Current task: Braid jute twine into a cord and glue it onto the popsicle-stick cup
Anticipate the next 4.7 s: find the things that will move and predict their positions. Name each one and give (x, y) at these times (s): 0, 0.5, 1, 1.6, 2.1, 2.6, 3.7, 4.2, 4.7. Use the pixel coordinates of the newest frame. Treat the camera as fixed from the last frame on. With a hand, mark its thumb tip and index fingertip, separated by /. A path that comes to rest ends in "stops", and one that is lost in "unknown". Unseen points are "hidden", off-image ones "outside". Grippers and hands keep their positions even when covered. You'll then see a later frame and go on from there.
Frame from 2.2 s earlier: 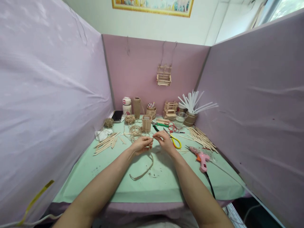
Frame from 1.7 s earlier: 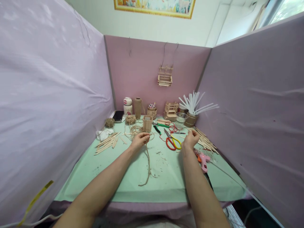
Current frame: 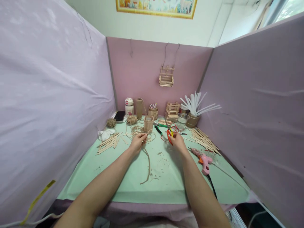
braided jute cord: (149, 162) (145, 156) (146, 158) (147, 159) (148, 160) (144, 166) (153, 131) (149, 116) (149, 116)
red and yellow scissors: (170, 134) (154, 144) (153, 144) (154, 145) (173, 138) stops
left hand: (148, 134)/(148, 135) (141, 129)/(140, 130) (145, 132)/(145, 134) (146, 133)/(146, 135) (146, 134)/(146, 133) (152, 140)/(153, 141) (135, 132)/(136, 134) (132, 114)/(133, 115) (137, 114)/(138, 115)
right hand: (169, 135)/(170, 136) (152, 143)/(156, 147) (151, 144)/(154, 148) (151, 141)/(156, 149) (174, 142)/(176, 140) (154, 139)/(152, 136) (172, 129)/(172, 133) (169, 116)/(168, 119) unknown

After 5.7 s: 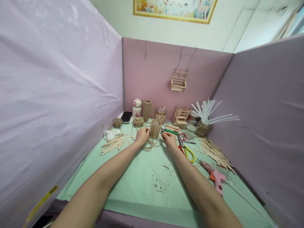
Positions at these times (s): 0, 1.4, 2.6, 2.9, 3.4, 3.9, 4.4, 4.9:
braided jute cord: (161, 132) (155, 130) (170, 146) (179, 156) (168, 179) (167, 178) (162, 172) (151, 162)
red and yellow scissors: (185, 149) (185, 149) (185, 149) (185, 149) (185, 149) (185, 149) (182, 145) (167, 151)
left hand: (149, 130)/(150, 131) (154, 133)/(157, 133) (167, 112)/(169, 111) (177, 128)/(178, 130) (170, 148)/(167, 147) (164, 143)/(163, 145) (159, 140)/(158, 141) (152, 134)/(150, 136)
right hand: (162, 133)/(163, 133) (158, 134)/(155, 131) (175, 124)/(177, 118) (180, 130)/(177, 128) (169, 142)/(168, 144) (182, 150)/(185, 148) (176, 146)/(177, 145) (163, 153)/(167, 151)

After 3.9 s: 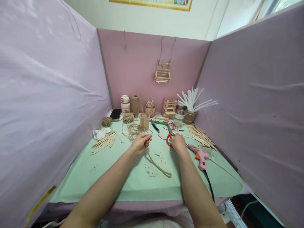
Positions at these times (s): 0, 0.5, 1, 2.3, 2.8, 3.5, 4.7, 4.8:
braided jute cord: (156, 165) (151, 160) (141, 153) (142, 155) (143, 157) (143, 151) (141, 157) (141, 157)
red and yellow scissors: (171, 136) (167, 133) (152, 140) (161, 138) (170, 138) (176, 140) stops
popsicle-stick cup: (144, 122) (144, 122) (144, 122) (144, 122) (144, 122) (144, 122) (148, 135) (148, 137)
left hand: (152, 135)/(151, 136) (147, 133)/(147, 133) (139, 128)/(138, 130) (143, 131)/(142, 131) (140, 128)/(140, 128) (145, 130)/(143, 129) (147, 127)/(149, 129) (147, 129)/(148, 129)
right hand: (170, 138)/(173, 136) (164, 136)/(166, 135) (152, 143)/(156, 142) (157, 135)/(161, 138) (171, 140)/(175, 136) (158, 137)/(158, 140) (160, 130)/(157, 133) (156, 135)/(153, 133)

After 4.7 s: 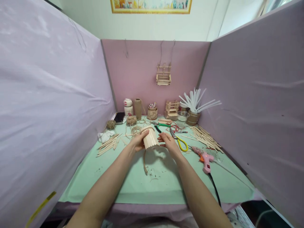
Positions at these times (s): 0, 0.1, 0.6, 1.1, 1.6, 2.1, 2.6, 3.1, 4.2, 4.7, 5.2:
pink hot glue gun: (205, 158) (205, 158) (205, 158) (205, 158) (205, 158) (205, 158) (205, 158) (204, 157) (188, 156) (177, 156) (176, 157)
left hand: (149, 130)/(151, 131) (150, 132)/(150, 132) (152, 135)/(150, 130) (151, 132)/(152, 131) (143, 128)/(155, 130) (145, 130)/(157, 134) (152, 135)/(156, 134) (151, 135)/(154, 131) (151, 135)/(153, 132) stops
right hand: (162, 133)/(159, 135) (158, 137)/(156, 136) (152, 142)/(161, 130) (150, 145)/(158, 130) (158, 136)/(158, 130) (155, 138)/(157, 129) (166, 137)/(168, 133) (201, 161)/(207, 168) (181, 161)/(178, 158) (172, 162)/(169, 159) (171, 162)/(168, 154)

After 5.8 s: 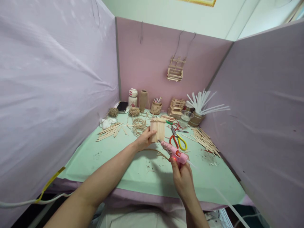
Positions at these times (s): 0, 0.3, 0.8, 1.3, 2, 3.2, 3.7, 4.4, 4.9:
pink hot glue gun: (178, 154) (178, 154) (178, 154) (178, 154) (178, 154) (180, 154) (181, 154) (182, 153) (206, 156)
right hand: (172, 158)/(169, 149) (172, 158)/(169, 148) (172, 158)/(170, 149) (173, 158)/(170, 150) (172, 158)/(171, 150) (175, 157)/(174, 152) (176, 157)/(174, 149) (177, 156)/(176, 149) (203, 152)/(202, 153)

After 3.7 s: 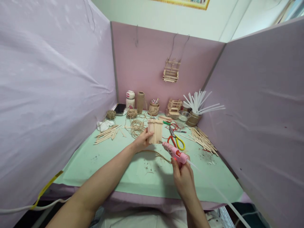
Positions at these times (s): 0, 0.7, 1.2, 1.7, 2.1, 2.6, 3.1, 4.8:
braided jute cord: (152, 151) (152, 151) (152, 151) (152, 151) (156, 153) (146, 135) (156, 134) (156, 136)
popsicle-stick cup: (155, 132) (155, 131) (154, 130) (148, 123) (133, 116) (138, 119) (146, 124) (148, 126)
pink hot glue gun: (178, 154) (179, 153) (203, 156) (199, 154) (199, 157) stops
left hand: (154, 132)/(155, 126) (154, 131)/(155, 126) (152, 129)/(155, 126) (145, 122)/(151, 122) (129, 114)/(138, 113) (135, 118)/(142, 117) (144, 124)/(148, 123) (152, 133)/(148, 124)
right hand: (173, 158)/(172, 150) (175, 157)/(173, 149) (200, 151)/(200, 152) (194, 153)/(199, 154) (132, 154)/(131, 152) (145, 138)/(145, 139) (156, 133)/(154, 134) (154, 135)/(155, 138)

